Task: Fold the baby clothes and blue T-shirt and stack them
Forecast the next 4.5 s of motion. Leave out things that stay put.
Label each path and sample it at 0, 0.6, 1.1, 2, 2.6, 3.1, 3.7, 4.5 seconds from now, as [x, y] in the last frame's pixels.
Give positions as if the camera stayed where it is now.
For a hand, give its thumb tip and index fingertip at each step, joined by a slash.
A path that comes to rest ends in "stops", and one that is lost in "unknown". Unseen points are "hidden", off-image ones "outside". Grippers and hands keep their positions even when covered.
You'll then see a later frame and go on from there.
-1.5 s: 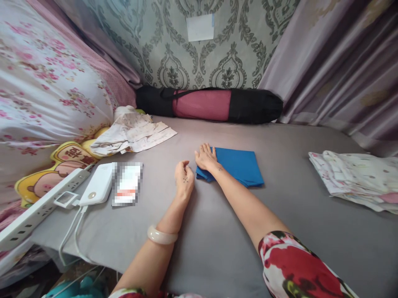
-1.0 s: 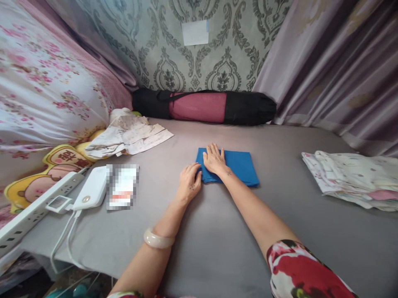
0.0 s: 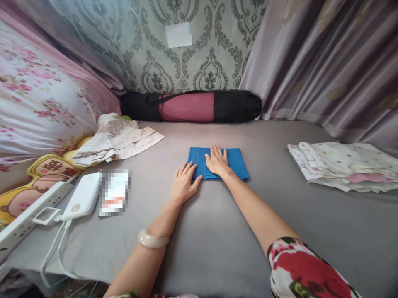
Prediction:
left hand: [200, 177]/[197, 165] [199, 176]/[197, 165] [200, 176]/[195, 164] [200, 176]/[194, 165] [197, 175]/[193, 164] [193, 171]/[191, 163] [176, 170]/[180, 164] [174, 170]/[176, 164]
right hand: [207, 154]/[212, 147] [220, 154]/[226, 147] [226, 153]/[231, 147] [222, 167]/[226, 157] [199, 162]/[203, 152] [197, 158]/[201, 150] [190, 157]/[192, 149] [182, 165]/[185, 156]

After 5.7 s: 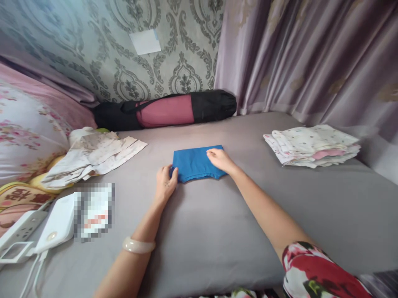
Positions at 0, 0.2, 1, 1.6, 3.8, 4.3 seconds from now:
folded blue T-shirt: [199, 163] [199, 163] [201, 163] [200, 163] [310, 135] [299, 139]
left hand: [176, 169]/[175, 166] [172, 165]/[171, 168] [177, 163]/[174, 166] [182, 160]/[175, 163] [288, 135]/[286, 139] [287, 141]/[285, 144]
right hand: [210, 154]/[206, 153] [228, 151]/[225, 155] [223, 156]/[223, 160] [223, 155]/[223, 158] unknown

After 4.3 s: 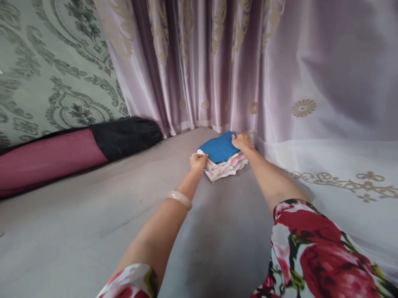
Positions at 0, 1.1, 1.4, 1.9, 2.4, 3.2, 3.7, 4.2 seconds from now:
left hand: [208, 155]/[207, 159] [94, 224]/[92, 220] [94, 223]/[94, 220] [93, 222]/[96, 220] [92, 221]/[96, 219] outside unknown
right hand: [234, 136]/[235, 138] [209, 145]/[216, 141] [211, 146]/[216, 142] [197, 160]/[198, 152] [151, 202]/[154, 192] [139, 214]/[141, 200] stops

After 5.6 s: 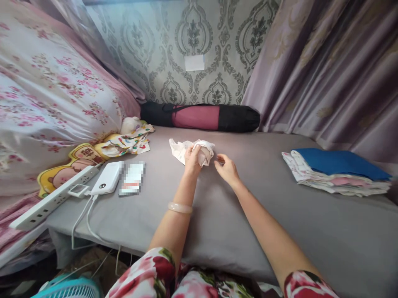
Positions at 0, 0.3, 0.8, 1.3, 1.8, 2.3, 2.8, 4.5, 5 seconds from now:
white patterned long-sleeve baby shirt: [192, 151] [192, 156] [198, 157] [205, 160] [225, 172] [222, 172] [225, 170] [221, 129] [225, 149]
left hand: [201, 143]/[197, 146] [207, 158]/[202, 155] [203, 161]/[203, 153] [211, 160]/[212, 158] [223, 160]/[222, 163] [215, 156]/[216, 160] [207, 170]/[206, 169] [198, 96]/[195, 98] [209, 104]/[205, 109]
right hand: [215, 162]/[215, 157] [212, 162]/[212, 162] [221, 155]/[222, 156] [231, 153]/[232, 155] [245, 157]/[244, 160] [229, 163]/[227, 164] [238, 161]/[236, 161] [264, 96]/[262, 103] [261, 112]/[256, 117]

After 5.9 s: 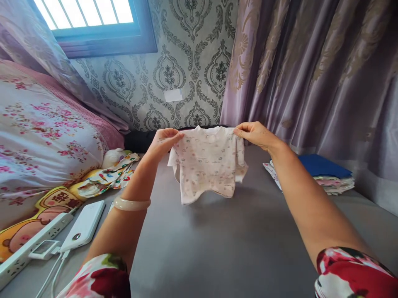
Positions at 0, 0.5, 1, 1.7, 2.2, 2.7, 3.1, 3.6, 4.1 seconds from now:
white patterned long-sleeve baby shirt: [207, 163] [206, 157] [202, 188] [205, 206] [207, 199] [207, 201] [207, 201] [206, 197] [206, 196]
left hand: [186, 135]/[182, 138] [176, 135]/[177, 138] [168, 141]/[169, 143] [185, 174]/[185, 173] [187, 170]/[188, 170] [196, 168]/[196, 169] [195, 167]/[194, 168] [170, 176]/[169, 176] [161, 199]/[155, 203]
right hand: [231, 131]/[233, 135] [230, 133]/[230, 133] [230, 141]/[229, 142] [218, 171]/[219, 171] [219, 168]/[219, 169] [211, 167]/[211, 167] [211, 167]/[212, 167] [238, 171]/[235, 175] [242, 192]/[247, 195]

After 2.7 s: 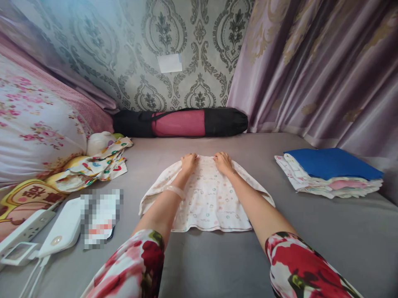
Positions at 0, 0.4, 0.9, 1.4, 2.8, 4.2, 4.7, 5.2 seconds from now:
left hand: [198, 158]/[197, 158] [197, 157]/[194, 158] [168, 168]/[166, 166] [157, 195]/[151, 198] [139, 166]/[138, 164] [180, 210]/[171, 215] [181, 194]/[170, 205] unknown
right hand: [215, 158]/[214, 157] [214, 157]/[215, 157] [246, 164]/[243, 168] [249, 188]/[254, 192] [277, 178]/[275, 173] [245, 219]/[256, 225] [241, 203]/[252, 212] [234, 179]/[238, 184]

